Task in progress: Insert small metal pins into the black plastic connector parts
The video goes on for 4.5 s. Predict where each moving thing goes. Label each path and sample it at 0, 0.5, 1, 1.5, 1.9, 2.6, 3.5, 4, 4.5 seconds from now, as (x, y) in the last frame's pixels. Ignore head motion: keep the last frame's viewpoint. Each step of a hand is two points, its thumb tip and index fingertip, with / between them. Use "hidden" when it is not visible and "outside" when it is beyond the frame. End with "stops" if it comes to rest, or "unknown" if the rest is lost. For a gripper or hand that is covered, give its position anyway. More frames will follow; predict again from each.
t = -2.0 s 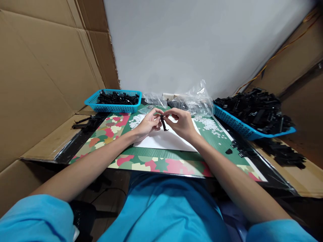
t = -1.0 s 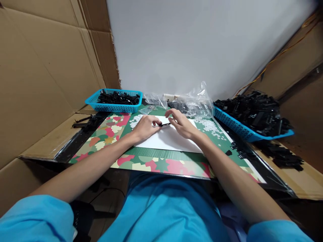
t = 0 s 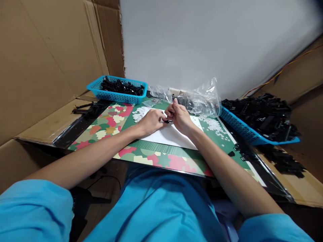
black plastic connector part: (166, 121) (166, 121) (167, 122) (168, 122) (167, 123) (166, 121) (154, 98) (152, 99) (157, 103)
left hand: (168, 123)/(169, 125) (167, 123)/(168, 127) (167, 124)/(169, 127) (167, 123)/(168, 126) (167, 125)/(165, 128) (166, 123)/(163, 127) (153, 98)/(152, 97) (156, 101)/(155, 98) (157, 106)/(157, 103)
right hand: (179, 96)/(176, 112) (173, 98)/(175, 113) (170, 100)/(174, 113) (174, 98)/(176, 113) (172, 99)/(175, 114) (172, 102)/(174, 116) (160, 114)/(161, 115) (164, 116)/(163, 117) (161, 118)/(161, 118)

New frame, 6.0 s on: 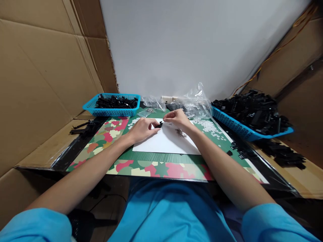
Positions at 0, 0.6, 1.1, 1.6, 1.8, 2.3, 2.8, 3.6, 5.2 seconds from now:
thin metal pin tool: hidden hidden hidden hidden hidden (171, 113) (165, 117) stops
left hand: (159, 130)/(160, 127) (161, 131)/(161, 129) (161, 131)/(161, 131) (161, 131)/(161, 131) (161, 130)/(161, 131) (161, 131)/(163, 129) (161, 131)/(162, 131) (161, 132)/(162, 132) (161, 129)/(158, 134)
right hand: (163, 120)/(165, 120) (166, 123)/(165, 122) (166, 123)/(165, 122) (166, 123)/(165, 123) (166, 123)/(165, 123) (169, 104)/(171, 112) (163, 100)/(167, 112) (161, 100)/(166, 112) (166, 100)/(166, 113)

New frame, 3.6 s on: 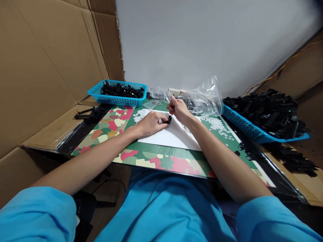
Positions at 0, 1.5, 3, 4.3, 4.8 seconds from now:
black plastic connector part: (168, 120) (168, 119) (224, 118) hidden hidden
left hand: (168, 125)/(169, 125) (168, 122)/(164, 127) (164, 114)/(167, 108) (151, 105)/(153, 103) (132, 95)/(135, 94)
right hand: (171, 91)/(174, 105) (177, 91)/(174, 106) (225, 123)/(225, 122) (236, 138)/(222, 132) (175, 124)/(173, 127)

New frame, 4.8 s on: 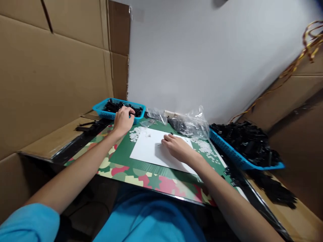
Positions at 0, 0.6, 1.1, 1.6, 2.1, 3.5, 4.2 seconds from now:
thin metal pin tool: hidden (159, 146) (149, 159) hidden hidden hidden hidden
left hand: (132, 114)/(135, 113) (133, 104)/(126, 103) (136, 109)/(127, 103) (137, 110)/(127, 102) (133, 109)/(125, 101) (136, 113)/(132, 106) (132, 111)/(130, 106)
right hand: (166, 144)/(165, 146) (163, 148)/(162, 149) (155, 159)/(157, 161) (162, 149)/(162, 151) (179, 136)/(176, 137) (176, 136)/(172, 137) (175, 136)/(172, 138)

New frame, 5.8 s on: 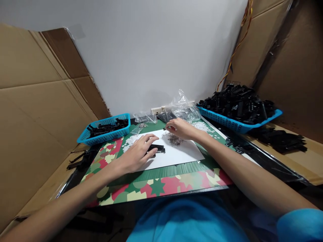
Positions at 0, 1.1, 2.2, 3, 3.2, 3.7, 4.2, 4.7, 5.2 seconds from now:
bunch of black plastic connector parts: (156, 149) (149, 152) stops
bunch of black plastic connector parts: hidden hidden (108, 111) (118, 162) (118, 164) (114, 166) (108, 162) stops
right hand: (169, 129)/(166, 132) (168, 130)/(168, 133) (168, 129)/(168, 132) (162, 137)/(162, 137) (161, 137)/(161, 137) (161, 133)/(162, 134) (159, 129)/(160, 131) (158, 126)/(159, 126) (159, 126)/(161, 124)

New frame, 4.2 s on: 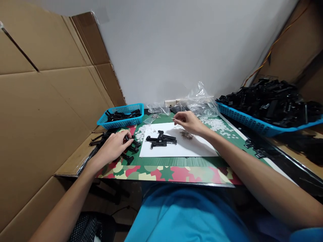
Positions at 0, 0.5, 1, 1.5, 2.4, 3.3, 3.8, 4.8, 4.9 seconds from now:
black plastic connector part: hidden hidden (165, 131) (168, 128) (166, 126) (167, 118) (164, 121) (166, 125) (167, 125)
left hand: (133, 139)/(131, 140) (147, 118)/(146, 115) (173, 117)/(170, 123) (176, 122)/(173, 124) (173, 120)/(171, 122) (169, 118)/(175, 115) (167, 114)/(171, 122) (167, 119)/(168, 130) (166, 119)/(169, 128)
right hand: (173, 120)/(173, 122) (173, 117)/(173, 116) (174, 116)/(176, 115) (173, 121)/(174, 118) (172, 120)/(174, 122) (177, 118)/(178, 120) (175, 126)/(172, 129) (168, 125)/(170, 127) (167, 124)/(170, 126)

